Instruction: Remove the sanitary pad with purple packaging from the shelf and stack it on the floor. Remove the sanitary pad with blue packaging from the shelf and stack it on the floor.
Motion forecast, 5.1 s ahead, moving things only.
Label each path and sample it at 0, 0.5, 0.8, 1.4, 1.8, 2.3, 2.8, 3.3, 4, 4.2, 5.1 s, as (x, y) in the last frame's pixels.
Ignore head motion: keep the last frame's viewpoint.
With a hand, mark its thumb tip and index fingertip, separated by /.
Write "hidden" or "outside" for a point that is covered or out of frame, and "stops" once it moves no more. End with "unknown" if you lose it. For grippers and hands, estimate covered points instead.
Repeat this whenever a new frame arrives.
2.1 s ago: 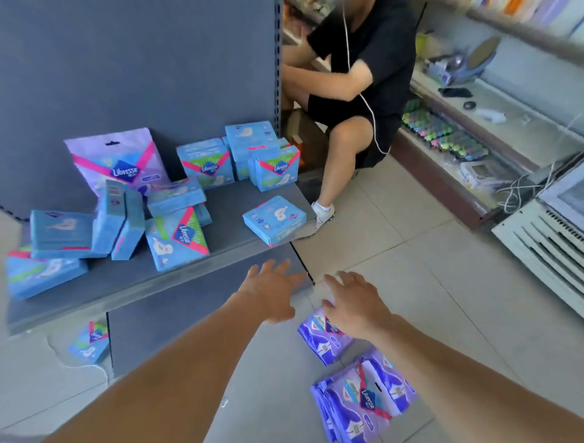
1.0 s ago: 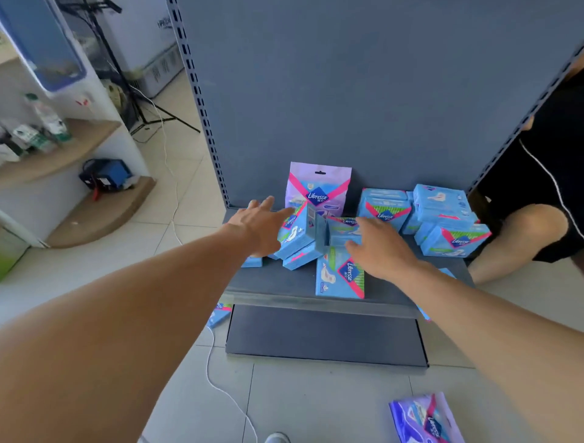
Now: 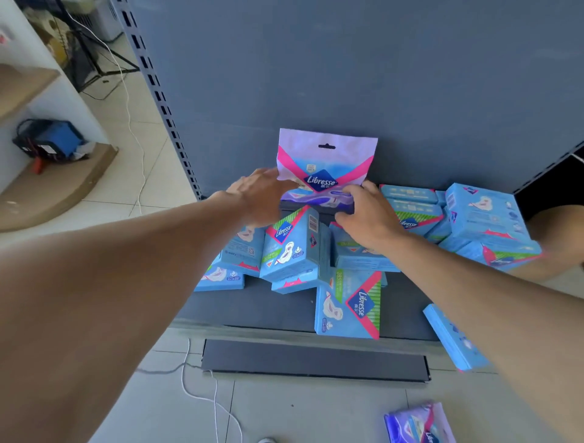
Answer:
purple sanitary pad pack: (325, 170) (405, 194) (496, 323) outside (418, 431) (421, 434) (430, 429) stops
blue sanitary pad pack: (194, 316) (194, 316) (194, 316) (194, 316) (194, 316) (194, 316) (194, 316) (194, 316) (194, 316) (194, 316) (184, 310)
left hand: (274, 204)/(301, 180) (377, 253)/(376, 189) (510, 396)/(529, 321) outside (405, 434)/(442, 435) (410, 442)/(450, 434) outside/(427, 433) outside (151, 370)/(161, 300) (132, 340)/(139, 275) (161, 325)/(162, 294)
right hand: (340, 213)/(342, 193) (437, 263)/(483, 226) (554, 425)/outside outside outside outside outside outside (215, 395)/(238, 339) (172, 376)/(187, 326) (165, 332)/(183, 313)

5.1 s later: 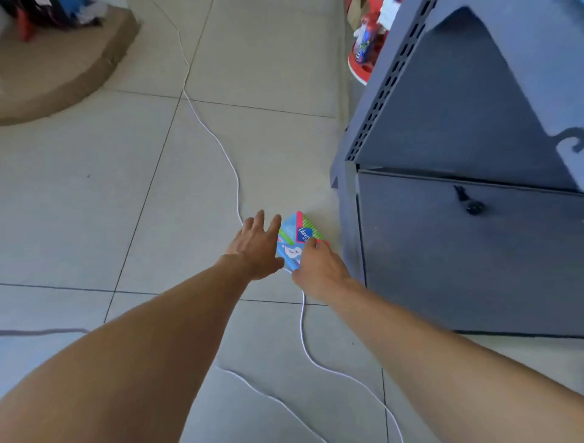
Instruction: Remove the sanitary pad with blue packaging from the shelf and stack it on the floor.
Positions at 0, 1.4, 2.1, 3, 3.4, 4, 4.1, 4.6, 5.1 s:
blue sanitary pad pack: (299, 239) (495, 262) outside outside outside outside stops
left hand: (282, 258)/(275, 210) (496, 295)/(500, 213) outside (579, 423)/outside outside unknown
right hand: (296, 268)/(314, 239) (509, 292)/outside outside outside outside outside unknown

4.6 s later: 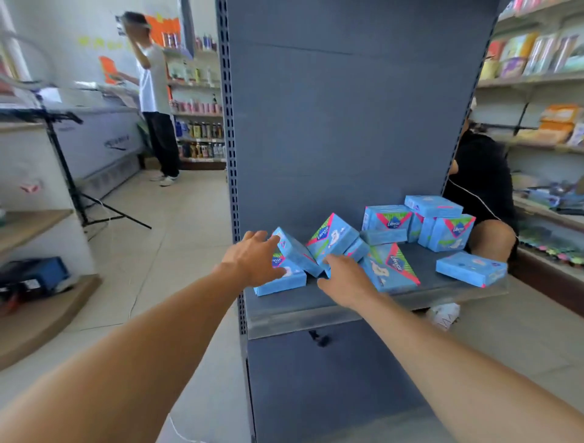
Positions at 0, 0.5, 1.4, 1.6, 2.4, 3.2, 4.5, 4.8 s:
blue sanitary pad pack: (283, 277) (275, 270) (269, 277) (269, 276) (354, 244) (510, 380) outside outside
blue sanitary pad pack: (297, 251) (284, 245) (280, 257) (278, 253) (417, 249) (544, 399) outside outside
left hand: (285, 269)/(277, 239) (273, 295)/(263, 257) (265, 280)/(255, 269) (254, 272)/(256, 267) (340, 255)/(339, 234) (533, 383)/(516, 365) outside outside/(495, 437)
right hand: (322, 279)/(326, 267) (285, 261)/(293, 240) (281, 254)/(298, 257) (275, 258)/(291, 258) (427, 265)/(429, 255) (567, 422)/outside outside outside

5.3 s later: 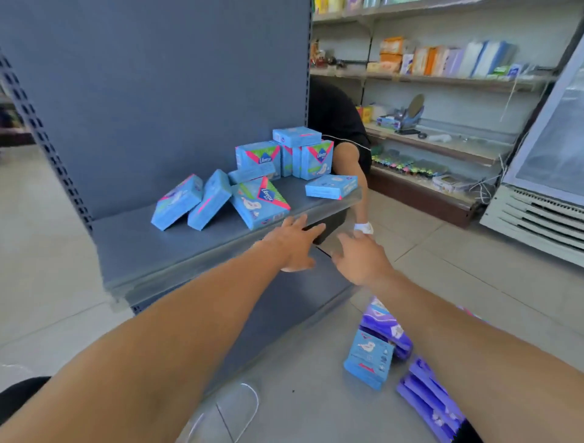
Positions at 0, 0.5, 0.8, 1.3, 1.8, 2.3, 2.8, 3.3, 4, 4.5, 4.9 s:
blue sanitary pad pack: (177, 201) (177, 201) (177, 201) (178, 188) (179, 147) (280, 149) (367, 184) (376, 237) (327, 341) (321, 369) (319, 372)
blue sanitary pad pack: (211, 199) (211, 199) (211, 199) (206, 192) (232, 173) (334, 165) (394, 195) (378, 233) (329, 337) (322, 364) (320, 366)
left hand: (311, 259)/(323, 220) (183, 233)/(191, 192) (165, 227)/(164, 185) (171, 211)/(172, 184) (173, 160)/(163, 159) (278, 152)/(263, 108) (377, 172)/(362, 147) (366, 270)/(382, 203) (321, 365)/(327, 322) (309, 383)/(317, 346) (306, 388)/(315, 346)
right hand: (333, 250)/(340, 243) (233, 218)/(243, 210) (211, 210)/(220, 216) (201, 192)/(214, 194) (247, 174)/(246, 172) (358, 159)/(350, 148) (414, 193)/(410, 186) (399, 222)/(415, 205) (312, 360)/(333, 331) (311, 386)/(330, 357) (312, 383)/(328, 355)

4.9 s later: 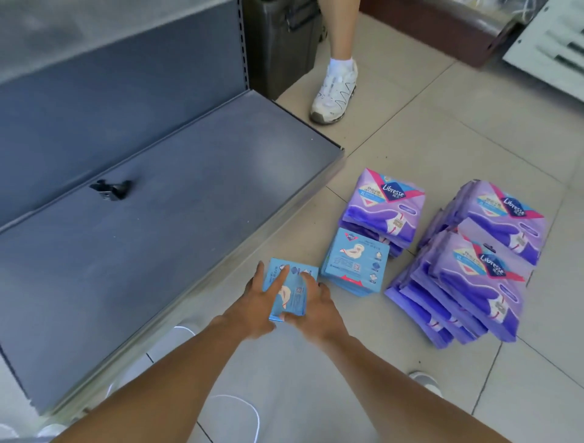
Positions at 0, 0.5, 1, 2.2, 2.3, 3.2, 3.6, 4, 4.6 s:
blue sanitary pad pack: (289, 296) (285, 342) stops
blue sanitary pad pack: (291, 290) (288, 359) stops
blue sanitary pad pack: outside outside outside outside outside hidden hidden hidden (350, 15)
left hand: (273, 317)/(282, 263) (249, 306)/(259, 270) unknown
right hand: (281, 313)/(302, 271) (323, 292)/(331, 271) outside outside outside unknown

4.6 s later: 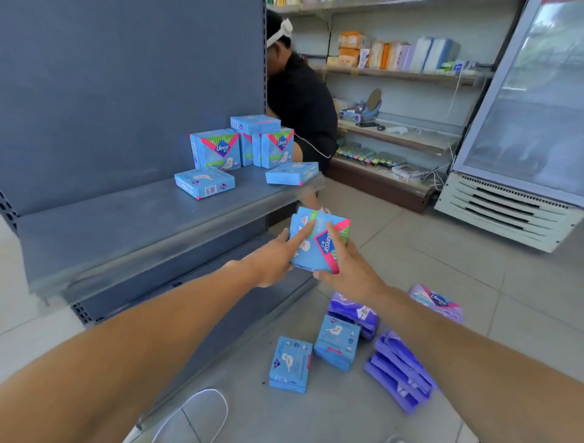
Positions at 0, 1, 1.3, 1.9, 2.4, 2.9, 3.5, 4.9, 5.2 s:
blue sanitary pad pack: (321, 243) (291, 353) (290, 352) (282, 354) (282, 354) hidden hidden hidden hidden
blue sanitary pad pack: (302, 233) (287, 357) (287, 358) hidden hidden hidden hidden hidden hidden
blue sanitary pad pack: (204, 182) (204, 182) (204, 182) (204, 182) (204, 182) (204, 182) (208, 179) (206, 159) (229, 138)
blue sanitary pad pack: (292, 173) (292, 173) (292, 173) (292, 173) (292, 173) (292, 173) (285, 178) (214, 160) (235, 141)
left hand: (292, 264)/(311, 220) (273, 379)/(284, 338) (274, 374)/(286, 337) (276, 266)/(284, 247) (179, 191)/(184, 162) (197, 178)/(196, 152) (215, 182)/(196, 164) (201, 169)/(183, 144) (219, 151)/(221, 107)
right hand: (312, 273)/(329, 222) (291, 377)/(298, 341) (294, 376)/(298, 339) (301, 262)/(302, 243) (256, 186)/(260, 164) (278, 174)/(281, 162) (272, 174)/(292, 173) (223, 142)/(235, 144) (248, 139)/(264, 107)

